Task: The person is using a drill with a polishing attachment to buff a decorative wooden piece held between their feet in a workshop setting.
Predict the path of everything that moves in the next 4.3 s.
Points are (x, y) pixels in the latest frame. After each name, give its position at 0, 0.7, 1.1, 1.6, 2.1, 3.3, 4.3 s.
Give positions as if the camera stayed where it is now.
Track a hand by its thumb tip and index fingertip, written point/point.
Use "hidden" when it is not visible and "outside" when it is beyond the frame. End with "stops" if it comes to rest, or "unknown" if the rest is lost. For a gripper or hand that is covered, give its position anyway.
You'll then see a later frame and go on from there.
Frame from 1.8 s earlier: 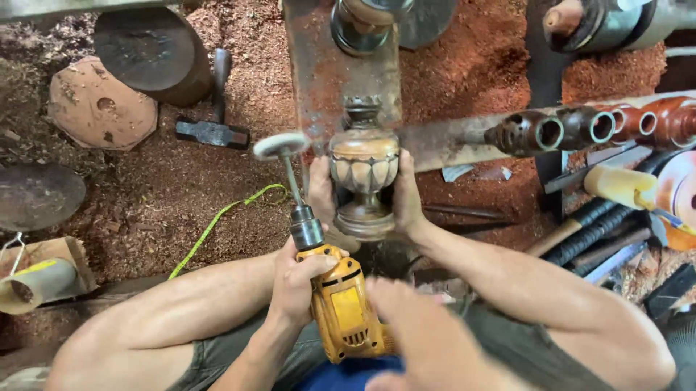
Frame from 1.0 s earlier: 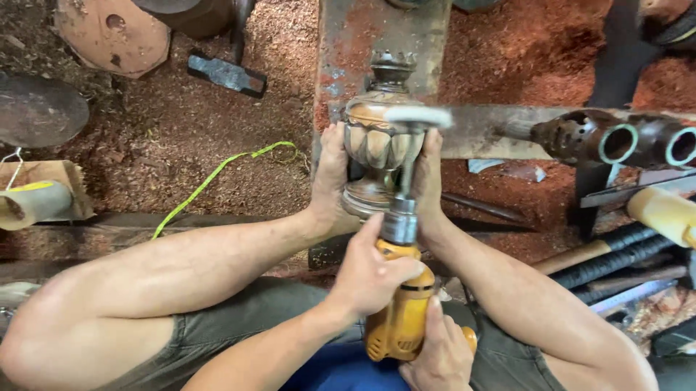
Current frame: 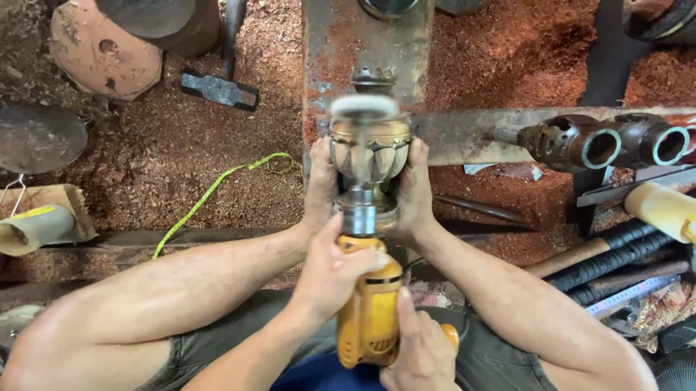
yellow drill with polishing wheel: (368, 278) (390, 285) (354, 281) (386, 282) (336, 275) (272, 282) (343, 279)
carved wooden urn-shaped piece: (371, 149) (371, 149) (371, 149) (371, 149) (371, 149) (358, 131) (357, 146)
left hand: (382, 257)/(373, 229) (406, 280)/(406, 232) (364, 275)/(372, 215) (400, 272)/(403, 221) (337, 260)/(341, 204) (265, 271)/(265, 217) (339, 262)/(345, 218)
right hand: (393, 352)/(412, 292) (387, 338)/(425, 294) (379, 339)/(390, 287) (377, 327)/(420, 292) (366, 328)/(371, 274) (331, 181)/(411, 122) (369, 343)/(372, 288)

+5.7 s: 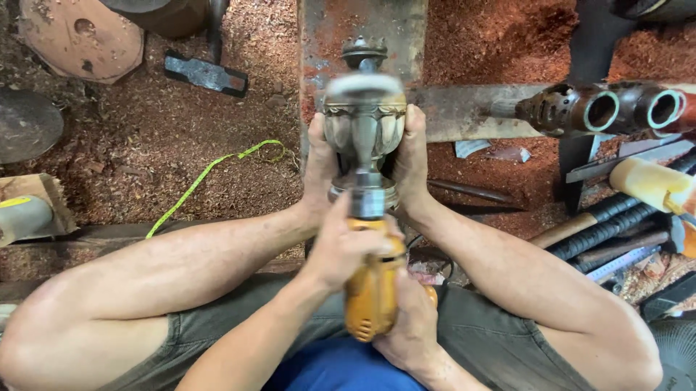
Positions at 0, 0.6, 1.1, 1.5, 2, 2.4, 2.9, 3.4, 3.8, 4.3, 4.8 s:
yellow drill with polishing wheel: (373, 261) (352, 254) (384, 256) (336, 255) (277, 278) (289, 267) (291, 265) (295, 264) (297, 268) (296, 337) (300, 337)
carved wooden urn-shaped piece: (365, 124) (365, 124) (365, 124) (365, 124) (365, 124) (365, 124) (365, 124) (374, 111) (368, 113) (363, 98) (382, 77)
left hand: (384, 237)/(381, 198) (364, 232)/(359, 192) (406, 232)/(385, 191) (340, 228)/(340, 201) (264, 265)/(269, 214) (282, 265)/(289, 217) (285, 266)/(294, 212) (289, 262)/(295, 209) (294, 266)/(300, 217) (292, 326)/(295, 263) (300, 325)/(306, 268)
right hand: (368, 311)/(403, 273) (356, 308)/(386, 264) (418, 114)/(393, 121) (416, 111)/(388, 106) (422, 113)/(395, 111) (423, 108)/(392, 108) (443, 138)/(428, 130) (388, 161)/(407, 133) (346, 182)/(379, 119) (354, 146)/(440, 74) (369, 131)/(398, 94)

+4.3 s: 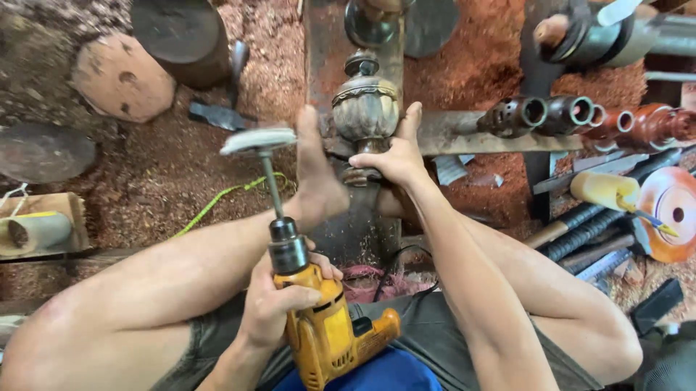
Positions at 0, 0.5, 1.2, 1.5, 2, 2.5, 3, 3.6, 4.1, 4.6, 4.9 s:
yellow drill with polishing wheel: (312, 306) (315, 310) (384, 286) (413, 273) (375, 278) (393, 288) (407, 281) (410, 272) (311, 252) (332, 261) (378, 261)
carved wooden urn-shaped piece: (364, 114) (379, 98) (390, 92) (390, 92) (390, 92) (390, 92) (390, 92) (390, 92) (376, 90) (388, 99) (392, 91)
left hand: (310, 293)/(310, 243) (316, 295)/(318, 249) (392, 259)/(391, 229) (428, 248)/(423, 223) (384, 254)/(386, 223) (405, 262)/(404, 228) (421, 257)/(413, 230) (424, 250)/(415, 225) (320, 252)/(309, 189) (338, 248)/(333, 196) (385, 248)/(381, 201)
right hand: (355, 159)/(423, 101) (368, 145)/(390, 118) (407, 352)/(422, 295) (414, 350)/(438, 287) (410, 351)/(413, 287) (417, 354)/(431, 292) (411, 347)/(431, 283) (406, 333)/(432, 274) (373, 173)/(370, 136) (397, 161)/(405, 135) (423, 81)/(389, 81)

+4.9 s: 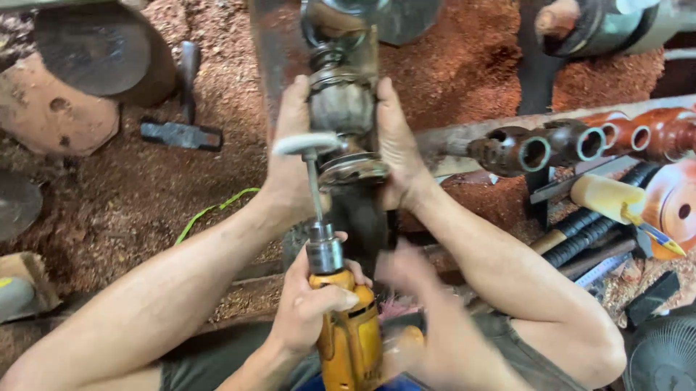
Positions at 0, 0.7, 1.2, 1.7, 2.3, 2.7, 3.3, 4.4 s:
yellow drill with polishing wheel: (341, 310) (405, 288) (370, 298) (409, 285) (381, 294) (358, 296) (387, 302) (335, 313)
left hand: (347, 297)/(344, 236) (417, 269)/(396, 242) (367, 275)/(352, 230) (423, 264)/(403, 238) (384, 276)/(373, 241) (354, 272)/(343, 229) (401, 284)/(386, 245) (342, 295)/(327, 236)
right hand: (370, 105)/(336, 103) (391, 65)/(336, 72) (398, 67)/(339, 82) (396, 71)/(339, 79) (396, 72)/(336, 92) (397, 72)/(335, 89) (394, 75)/(328, 89) (395, 75)/(323, 90)

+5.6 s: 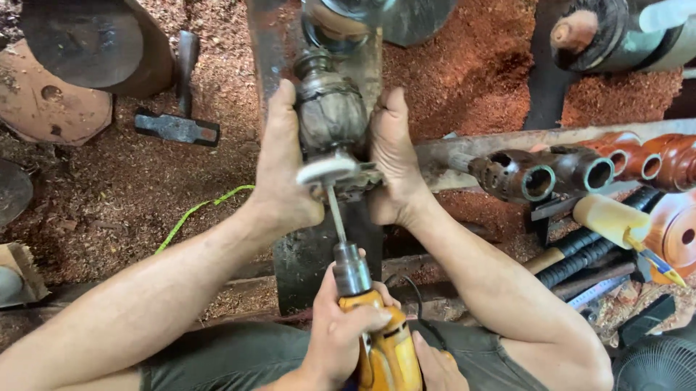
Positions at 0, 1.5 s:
yellow drill with polishing wheel: (372, 328) (387, 328)
left hand: (379, 314)/(364, 253) (393, 305)/(378, 258)
right hand: outside/(374, 351) (378, 379)/(405, 318)

